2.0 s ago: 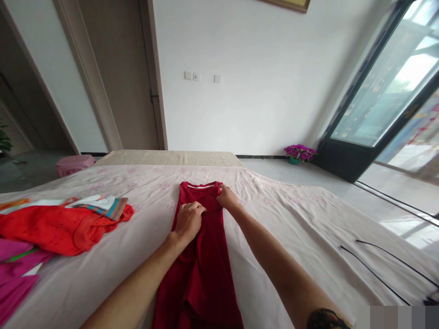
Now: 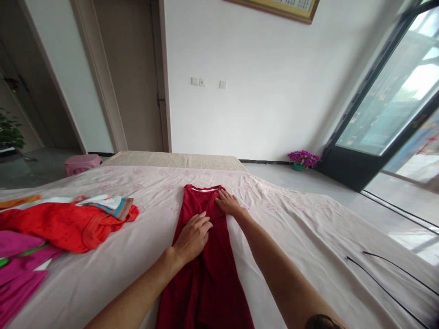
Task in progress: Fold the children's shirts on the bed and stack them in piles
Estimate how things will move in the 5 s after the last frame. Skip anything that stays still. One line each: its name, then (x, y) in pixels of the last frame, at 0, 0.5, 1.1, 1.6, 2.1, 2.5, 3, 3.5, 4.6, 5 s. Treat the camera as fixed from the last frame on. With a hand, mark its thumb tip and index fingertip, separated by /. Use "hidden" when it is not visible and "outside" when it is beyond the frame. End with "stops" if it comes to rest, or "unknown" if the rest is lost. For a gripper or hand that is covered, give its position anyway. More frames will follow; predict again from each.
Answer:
dark red shirt: (206, 256) (202, 262) (201, 267) (201, 237) (201, 232) (201, 233) (192, 282) (193, 247) (195, 246) (190, 246)
left hand: (206, 230)/(214, 228) (183, 264)/(195, 243) (160, 316)/(173, 318) (171, 250)/(174, 253) (171, 241)/(180, 229) (167, 268)/(186, 247) (163, 274)/(171, 274) (175, 223)/(175, 222) (171, 235)/(165, 222) (146, 243)/(147, 229)
right hand: (216, 200)/(215, 192) (220, 218)/(217, 207) (244, 310)/(232, 309) (232, 253)/(229, 262) (226, 244)/(220, 229) (229, 268)/(218, 245) (233, 279)/(227, 290) (214, 215)/(213, 210) (216, 227)/(224, 217) (213, 221)/(215, 220)

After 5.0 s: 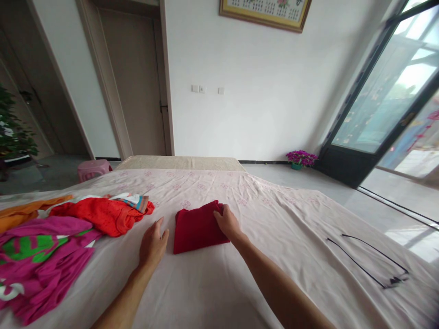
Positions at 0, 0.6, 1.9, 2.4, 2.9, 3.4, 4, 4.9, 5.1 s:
dark red shirt: (200, 228) (243, 185) (256, 202) stops
white Daisy Duck shirt: hidden hidden hidden hidden hidden (80, 250) (140, 197) (217, 240) (212, 247)
white shirt with red print and striped cuffs: (126, 199) (126, 199) (122, 201) (125, 203) (129, 205) (134, 208) (115, 244) (37, 218) (50, 222)
left hand: (165, 229)/(164, 219) (165, 228)/(164, 218) (124, 202)/(122, 201) unknown
right hand: (216, 211)/(218, 211) (252, 174)/(251, 174) (225, 217)/(219, 214) (212, 228)/(206, 227) (138, 201)/(142, 191) (187, 186)/(186, 193) (163, 190)/(161, 188) (235, 197)/(226, 191) (225, 208)/(213, 198)

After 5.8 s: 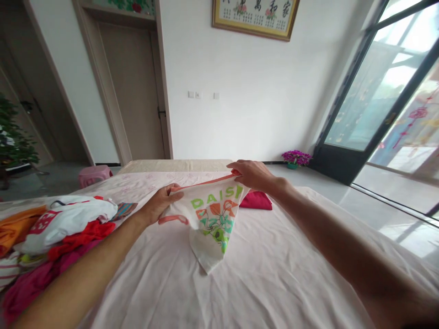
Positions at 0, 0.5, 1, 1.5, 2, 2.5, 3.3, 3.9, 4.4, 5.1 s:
white Daisy Duck shirt: (211, 218) (202, 209) (191, 199) (194, 243) (190, 247) (187, 246) (187, 226) (183, 205) (184, 203) (194, 213)
left hand: (185, 195)/(181, 194) (152, 159)/(150, 162) (123, 116)/(121, 118) (166, 189)/(166, 190) (162, 228)/(158, 235) (161, 289)/(162, 298) (178, 213)/(182, 214) (148, 205)/(146, 199) (130, 164)/(133, 165) (147, 238)/(154, 234)
right hand: (239, 176)/(228, 168) (231, 181)/(234, 178) unknown

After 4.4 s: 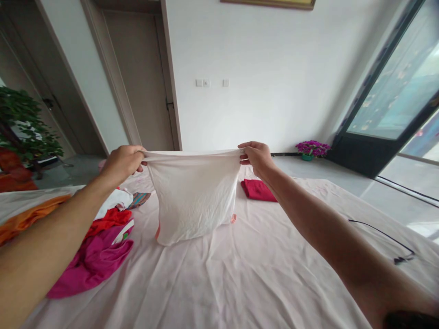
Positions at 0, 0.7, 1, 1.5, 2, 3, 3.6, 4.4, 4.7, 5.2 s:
white Daisy Duck shirt: (195, 194) (205, 204) (205, 215) (207, 224) (207, 227) (207, 222) stops
left hand: (142, 155)/(144, 156) (161, 227)/(167, 223) (161, 243)/(171, 238) (157, 267)/(165, 265) (199, 191)/(195, 184) (186, 183)/(185, 179) (189, 189)/(184, 183) (171, 231)/(179, 218) (157, 248)/(173, 248) (231, 244)/(234, 241)
right hand: (242, 151)/(240, 147) (254, 221)/(249, 218) (249, 236)/(243, 229) (268, 251)/(258, 248) (206, 196)/(209, 188) (218, 187)/(222, 180) (220, 189)/(222, 182) (242, 211)/(237, 207) (252, 232)/(245, 234) (240, 194)/(237, 191)

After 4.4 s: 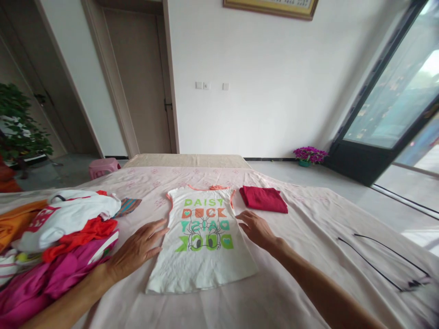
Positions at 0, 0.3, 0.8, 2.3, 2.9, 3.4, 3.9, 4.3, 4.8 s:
white Daisy Duck shirt: (202, 235) (202, 235) (204, 231) (204, 235) (202, 227) (202, 214) stops
left hand: (160, 246)/(170, 231) (142, 268)/(161, 268) (229, 266)/(232, 261) (153, 256)/(170, 258) (164, 228)/(167, 230) (177, 224)/(173, 216) (173, 215)/(170, 224) (176, 217)/(173, 213) (172, 238)/(175, 230)
right hand: (241, 224)/(235, 218) (252, 249)/(244, 251) (239, 203)/(235, 199) (247, 250)/(239, 252) (242, 234)/(237, 236) (234, 222)/(235, 213) (234, 207)/(236, 212) (228, 215)/(227, 212) (230, 233)/(227, 230)

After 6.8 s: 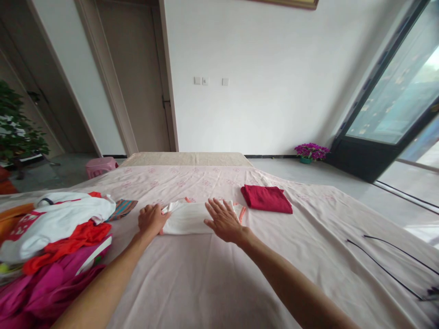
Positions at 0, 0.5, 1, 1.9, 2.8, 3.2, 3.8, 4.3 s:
white Daisy Duck shirt: (195, 218) (213, 216) (227, 215) (220, 218) (220, 195) stops
left hand: (169, 212)/(162, 211) (213, 197)/(211, 196) (220, 224)/(221, 211) (178, 232)/(178, 222) (180, 234)/(182, 222) (179, 235)/(184, 223) (61, 238)/(71, 227) (41, 241)/(47, 228)
right hand: (207, 221)/(206, 204) (232, 194)/(216, 199) (235, 206)/(236, 196) (222, 206)/(228, 202) (220, 193)/(223, 184) (219, 202)/(221, 191) (206, 246)/(205, 231) (207, 245)/(207, 231)

